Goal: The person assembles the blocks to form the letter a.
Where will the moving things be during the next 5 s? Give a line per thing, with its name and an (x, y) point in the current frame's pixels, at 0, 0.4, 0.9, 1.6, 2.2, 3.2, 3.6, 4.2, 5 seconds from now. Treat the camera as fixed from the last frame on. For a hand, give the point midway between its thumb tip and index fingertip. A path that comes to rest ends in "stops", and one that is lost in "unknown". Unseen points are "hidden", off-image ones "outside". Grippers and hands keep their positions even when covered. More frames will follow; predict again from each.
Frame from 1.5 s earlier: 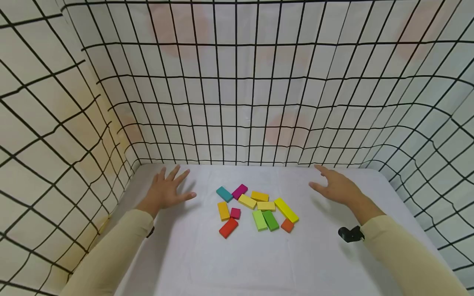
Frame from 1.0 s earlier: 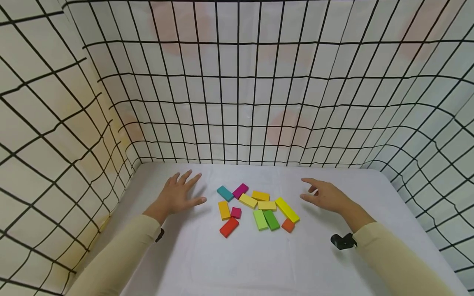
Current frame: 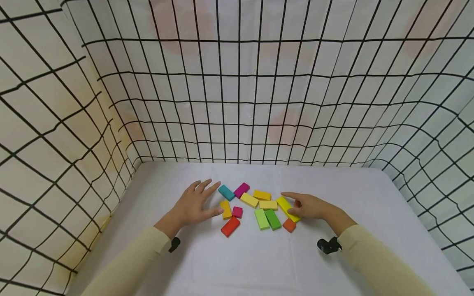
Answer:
long bright yellow block: (288, 210) (288, 209) (284, 201) (285, 200) (285, 200) (285, 204) (285, 206) (285, 211) (285, 210)
left hand: (225, 196) (234, 204) (257, 220) (292, 225) (292, 225) (289, 221) (289, 223) stops
right hand: (286, 204) (286, 203) (284, 194) (288, 193) (288, 193) (288, 197) (289, 200) (289, 204) (288, 204)

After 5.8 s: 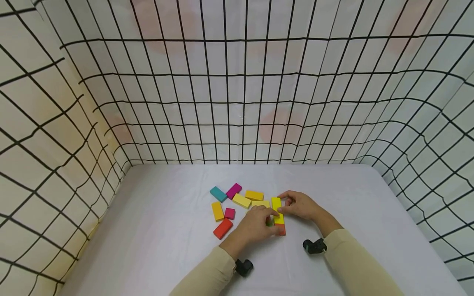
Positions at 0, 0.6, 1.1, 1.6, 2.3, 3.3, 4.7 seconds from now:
golden yellow block: (255, 195) (255, 195) (257, 195) (261, 195) stops
left hand: (283, 222) (255, 191) (255, 192) (259, 192) (262, 191) (263, 191) (237, 191)

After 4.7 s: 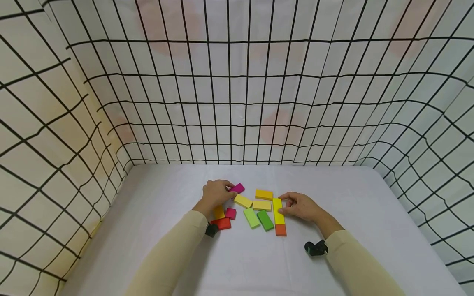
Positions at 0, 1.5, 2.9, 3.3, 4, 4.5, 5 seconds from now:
magenta rectangular block: (238, 189) (245, 193) stops
left hand: (239, 191) (244, 193) (247, 193) (247, 193) (265, 204) (270, 209) (268, 218)

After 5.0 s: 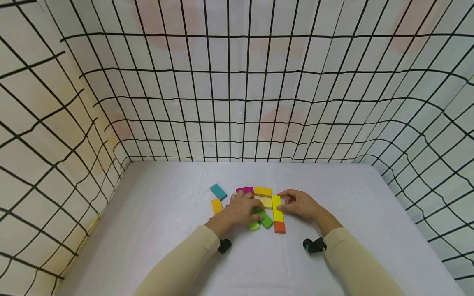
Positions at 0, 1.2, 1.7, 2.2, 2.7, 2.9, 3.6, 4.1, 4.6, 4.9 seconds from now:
light green block: (254, 226) (254, 226) (254, 226) (254, 226) (254, 226) (254, 226) (247, 230) (247, 232) (245, 233) (244, 229)
left hand: (267, 215) (263, 227) (264, 227) (265, 226) (264, 226) (259, 220) (251, 226) (247, 228) (244, 230) (242, 228)
right hand: (280, 201) (280, 201) (281, 201) (281, 201) (281, 202) (280, 202) (281, 199) (282, 209) (280, 214) (280, 214)

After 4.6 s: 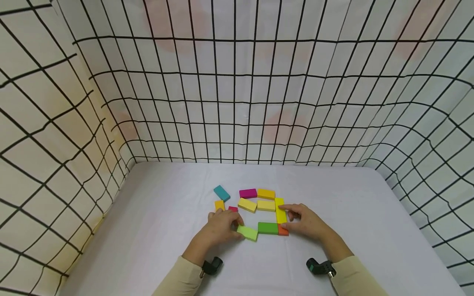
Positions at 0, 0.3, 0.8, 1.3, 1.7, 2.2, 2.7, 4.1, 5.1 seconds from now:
left hand: (247, 232) (245, 229) (247, 226) (248, 227) (248, 227) (248, 227) (248, 228) (266, 206) (268, 208)

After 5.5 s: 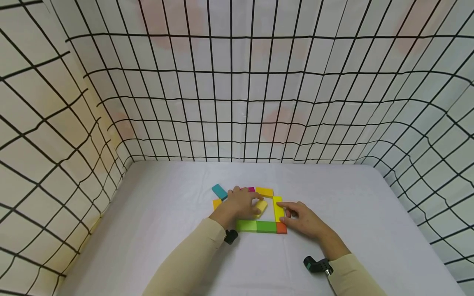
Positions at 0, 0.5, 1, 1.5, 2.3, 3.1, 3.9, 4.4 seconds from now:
pale yellow block: (261, 208) (257, 208) (258, 208) (261, 207) (270, 217) (285, 244) stops
left hand: (266, 206) (262, 208) (261, 208) (264, 208) (272, 218) (286, 245) (292, 249) (292, 248)

